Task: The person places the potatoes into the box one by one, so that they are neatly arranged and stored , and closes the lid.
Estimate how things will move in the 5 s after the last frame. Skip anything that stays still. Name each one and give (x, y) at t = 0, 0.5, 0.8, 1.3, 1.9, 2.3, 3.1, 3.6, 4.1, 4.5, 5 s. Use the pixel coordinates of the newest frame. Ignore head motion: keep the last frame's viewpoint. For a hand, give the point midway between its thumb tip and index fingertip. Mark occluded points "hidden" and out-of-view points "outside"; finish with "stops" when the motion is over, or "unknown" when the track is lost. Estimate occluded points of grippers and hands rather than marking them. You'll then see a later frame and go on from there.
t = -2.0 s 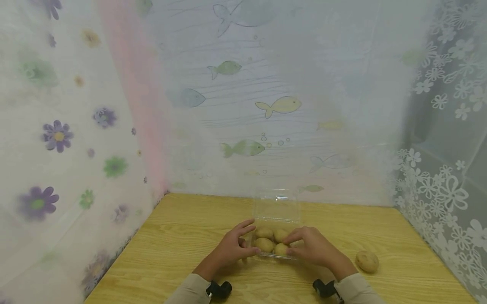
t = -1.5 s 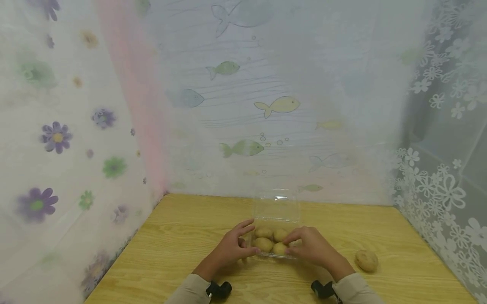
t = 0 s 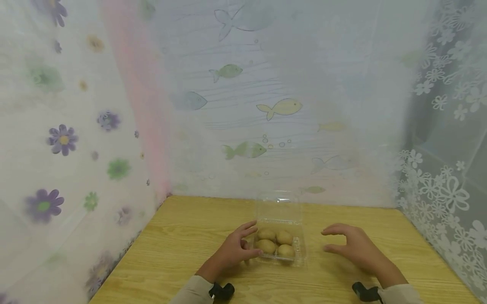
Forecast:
oval potato: (370, 263) (370, 263) (370, 263) (370, 263) (368, 262) (368, 262) (368, 257) (365, 250) (355, 241) (344, 234) (333, 227)
right hand: (319, 240) (338, 241) (349, 241) (358, 247) (361, 255) (362, 255) (362, 251) (361, 244) (351, 236) (339, 229) (329, 223)

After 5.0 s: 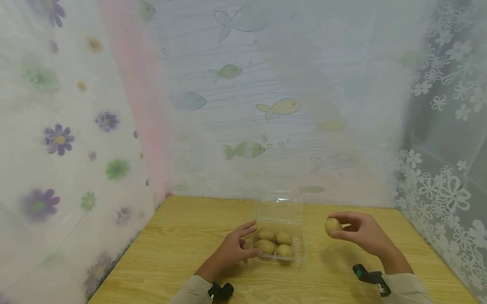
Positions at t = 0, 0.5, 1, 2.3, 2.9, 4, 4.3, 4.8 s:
oval potato: (333, 227) (323, 226) (311, 227) (298, 237) (297, 239) (289, 232) stops
left hand: (257, 237) (258, 238) (259, 239) (260, 240) (260, 240) (255, 228) stops
right hand: (328, 223) (319, 221) (307, 224) (293, 234) (292, 236) (286, 229) stops

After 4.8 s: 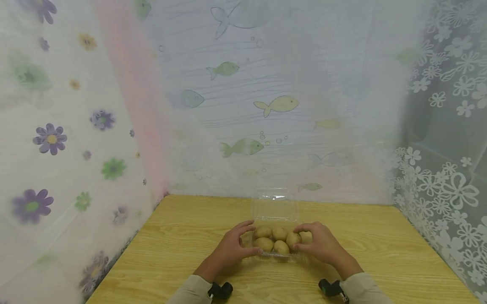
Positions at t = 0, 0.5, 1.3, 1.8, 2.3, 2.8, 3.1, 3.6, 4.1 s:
left hand: (258, 238) (258, 238) (256, 235) (251, 218) (249, 207) (253, 203) stops
right hand: (290, 240) (290, 240) (289, 234) (296, 221) (295, 213) stops

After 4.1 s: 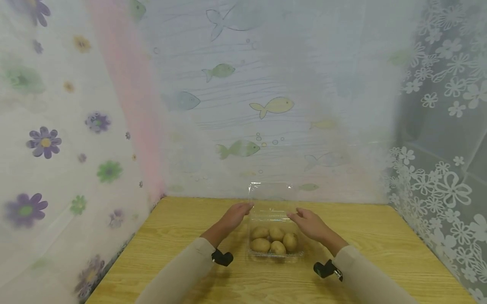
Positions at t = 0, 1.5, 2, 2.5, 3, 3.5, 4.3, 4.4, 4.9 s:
clear plastic box with hinged lid: (272, 226) (274, 235) stops
left hand: (251, 204) (243, 212) (243, 216) (244, 219) (246, 226) (248, 233) (248, 255) stops
right hand: (290, 210) (298, 224) (301, 224) (299, 222) (297, 228) (297, 229) (298, 243) (297, 247) (297, 258)

